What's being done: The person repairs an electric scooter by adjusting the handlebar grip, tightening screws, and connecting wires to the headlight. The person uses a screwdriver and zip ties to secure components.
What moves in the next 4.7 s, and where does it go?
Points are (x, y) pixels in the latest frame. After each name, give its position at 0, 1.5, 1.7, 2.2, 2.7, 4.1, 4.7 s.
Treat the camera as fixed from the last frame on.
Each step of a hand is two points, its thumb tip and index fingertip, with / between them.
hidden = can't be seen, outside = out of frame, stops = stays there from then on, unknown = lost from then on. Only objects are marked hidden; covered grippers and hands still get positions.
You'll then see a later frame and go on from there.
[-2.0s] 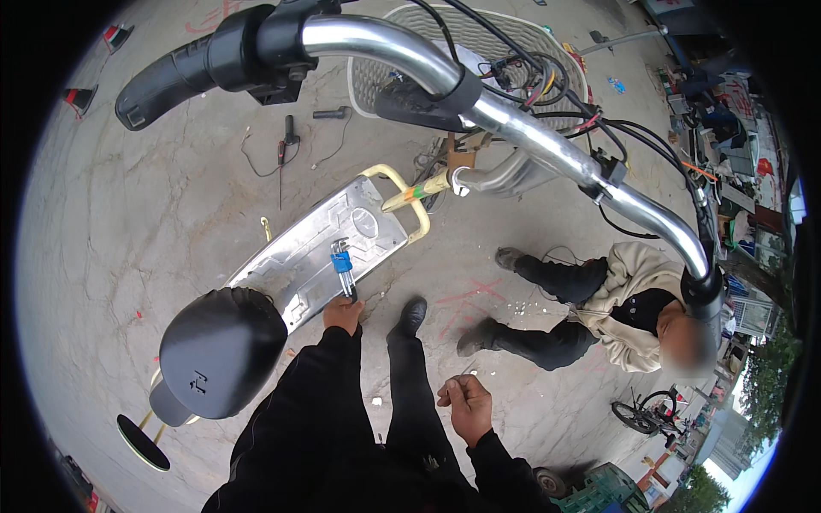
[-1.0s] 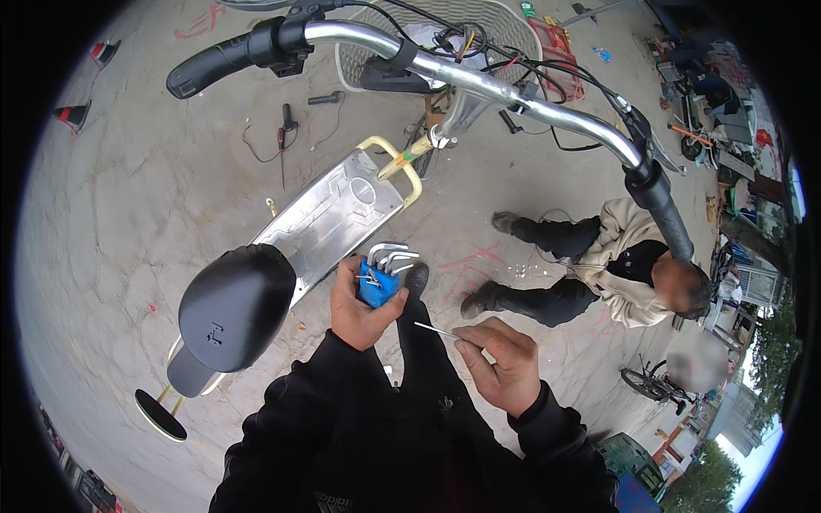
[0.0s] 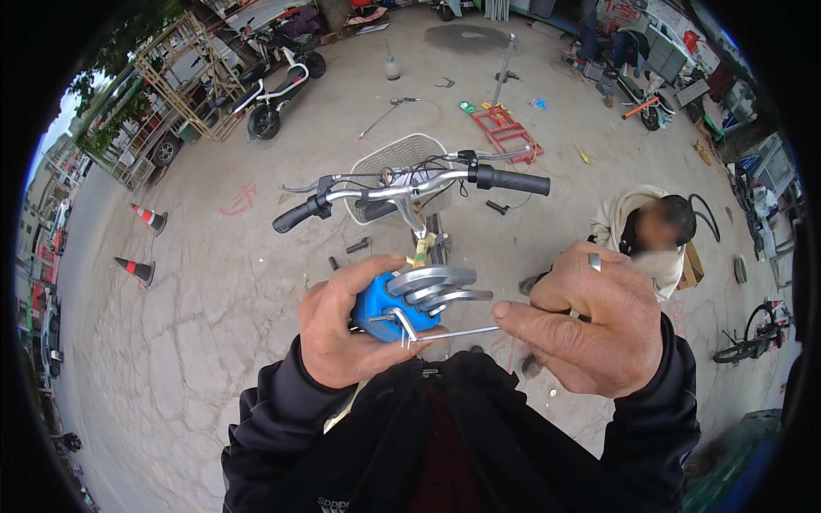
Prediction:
hex key set in blue holder: (395, 304) (423, 272) (425, 267) (434, 265) (434, 266) (436, 342) (483, 321)
thin silver hex key: (459, 333) (451, 237) (454, 234) (444, 239) hidden hidden hidden
left hand: (440, 334)/(395, 258) (449, 293)/(408, 244) (454, 287)/(412, 240) (457, 279)/(421, 237) (455, 278)/(420, 242) (446, 363)/(453, 306) (408, 374)/(390, 350)
right hand: (527, 335)/(506, 312) (472, 235)/(464, 201) (473, 230)/(475, 204) (458, 236)/(452, 219) (459, 255)/(457, 243) (441, 347)/(451, 342) (487, 310)/(489, 318)

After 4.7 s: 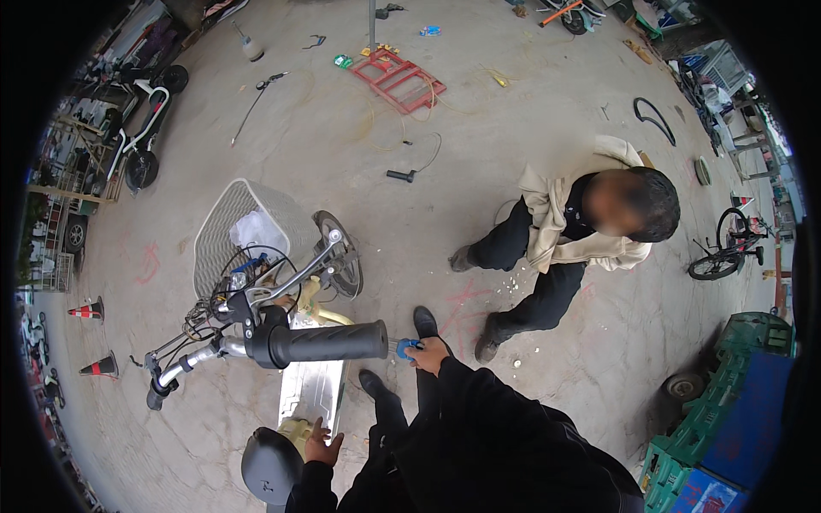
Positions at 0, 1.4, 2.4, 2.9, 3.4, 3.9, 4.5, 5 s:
hex key set in blue holder: (408, 348) (429, 191) stops
left hand: (344, 440)/(319, 419) (365, 481)/(366, 488) (372, 448)/(379, 459) (339, 430)/(347, 448) (246, 379)/(227, 370) (248, 357)/(223, 336) (256, 367)/(228, 354) (256, 365)/(231, 361)
right hand: (404, 349)/(410, 352) (452, 368)/(453, 367) (279, 274)/(289, 259) (288, 290)/(279, 281) (259, 325)/(255, 306) (290, 349)/(288, 350) (243, 337)/(243, 348) (242, 342)/(238, 348)

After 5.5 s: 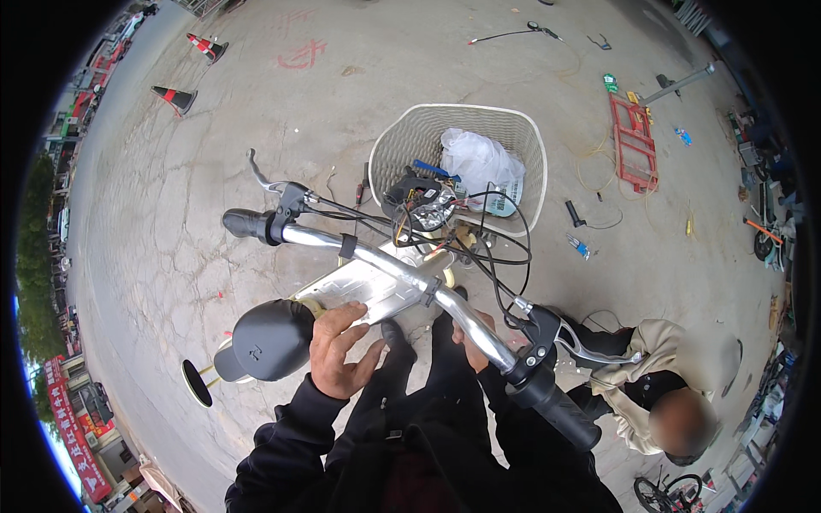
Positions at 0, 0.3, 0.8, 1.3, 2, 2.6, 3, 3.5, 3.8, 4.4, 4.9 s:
left hand: (379, 342)/(365, 330) (348, 395)/(333, 407) (327, 478)/(333, 487) (274, 465)/(282, 476) (261, 459)/(264, 466) (157, 330)/(155, 339) (168, 237)/(162, 243) (214, 137)/(205, 139) (239, 90)/(227, 93) (256, 99)/(247, 96) (329, 36)/(317, 32)
right hand: (458, 314)/(455, 321) (465, 343)/(473, 362) (330, 411)/(348, 420) (238, 414)/(247, 413) (193, 374)/(199, 375) (169, 304)/(175, 311) (212, 301)/(213, 313) (221, 271)/(219, 286) (238, 246)/(235, 261) (288, 222)/(282, 237) (300, 157)/(285, 173)

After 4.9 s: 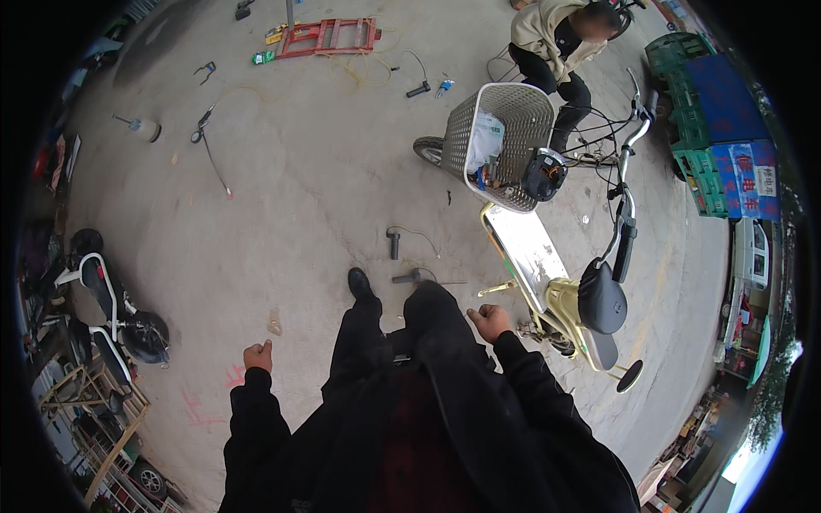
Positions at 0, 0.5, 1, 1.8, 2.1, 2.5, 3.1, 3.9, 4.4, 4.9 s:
black headlight unit with wires: (544, 174) (544, 174) (544, 174) (544, 174) (544, 174) (544, 174) (529, 178) (551, 162) (612, 153) (618, 140)
left hand: (269, 339)/(262, 357) (273, 353)/(267, 367) (262, 326)/(256, 344) (307, 225)/(297, 233) (412, 195)/(406, 199) (495, 176)/(483, 169) (515, 189)/(511, 176) (519, 161)/(512, 152) (585, 160)/(560, 143) (591, 136)/(569, 140)
right hand: (468, 310)/(483, 322) (455, 299)/(466, 308) (466, 291)/(477, 297) (490, 349)/(491, 362) (503, 351)/(504, 364) (541, 321)/(543, 335) (499, 357)/(499, 376) (609, 268)/(612, 288) (637, 203)/(643, 214) (617, 176)/(622, 175)

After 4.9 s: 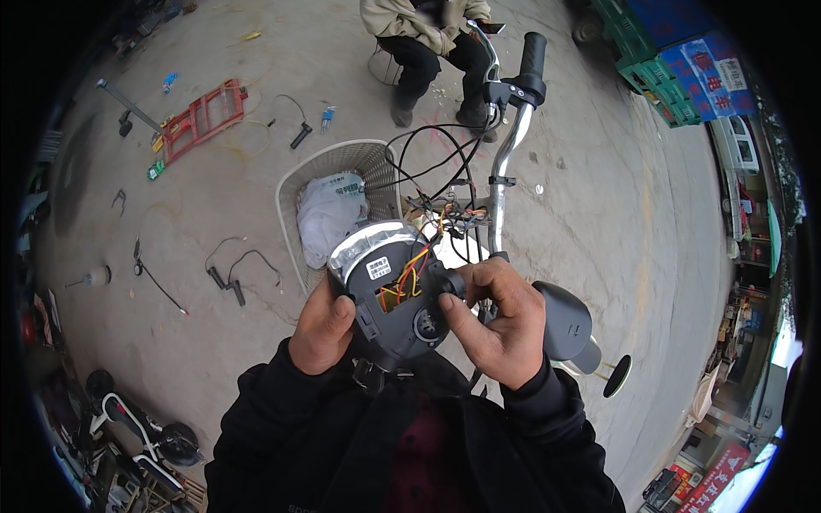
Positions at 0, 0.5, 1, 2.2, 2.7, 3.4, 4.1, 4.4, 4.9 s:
black headlight unit with wires: (389, 292) (359, 276) (369, 263) (361, 261) (362, 266) (350, 255) (408, 200) (337, 260) (351, 256)
left hand: (344, 303)/(371, 247) (300, 275)/(381, 264) (301, 255)/(382, 246) (279, 239)/(358, 223) (275, 252)/(368, 231) (323, 246)/(351, 227) (395, 158)/(411, 167) (311, 235)/(349, 229) (332, 245)/(352, 240)
right hand: (449, 299)/(461, 289) (417, 306)/(435, 306) (434, 297)/(445, 294) (497, 200)/(491, 181) (495, 197)/(495, 185) (490, 204)/(494, 183) (490, 199)/(492, 184) (484, 200)/(484, 184) (498, 208)/(495, 192)

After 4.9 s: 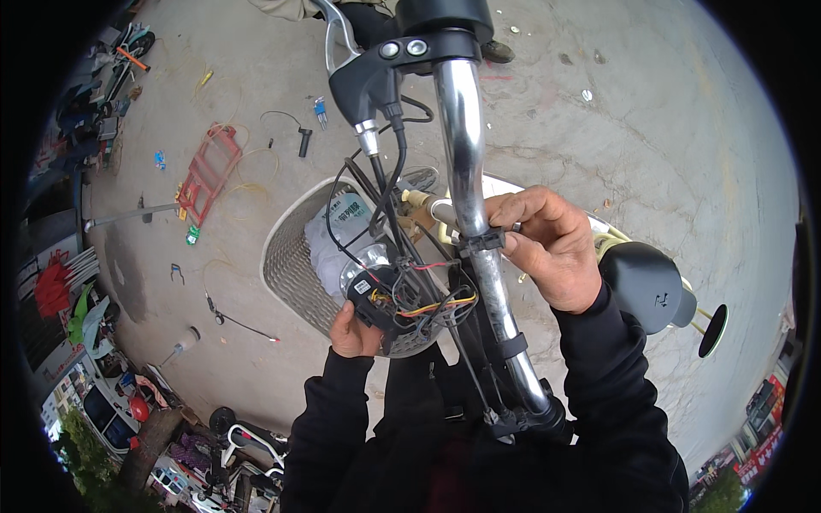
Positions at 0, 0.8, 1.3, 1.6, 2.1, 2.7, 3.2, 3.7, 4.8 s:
black headlight unit with wires: (376, 290) hidden hidden hidden (404, 276) (411, 260) (393, 365) (395, 384) (340, 415)
black plastic mounting clamp: (484, 241) (457, 236) (441, 231) (431, 218) (471, 162) (648, 401) (418, 459) (441, 474) (372, 512)
left hand: (342, 304)/(367, 277) (439, 291)/(446, 256) (428, 263)/(441, 236) (410, 247)/(406, 225) (302, 315)/(297, 300) (399, 285)/(404, 251) (379, 413)/(384, 351) (315, 399)/(369, 361) (251, 416)/(332, 375)
right hand: (502, 242)/(490, 217) (478, 251)/(469, 222) (462, 240)/(449, 222) (451, 228)/(435, 215) (491, 160)/(483, 154) (673, 400)/(677, 373) (435, 458)/(442, 432) (468, 487)/(453, 461) outside/(380, 484)

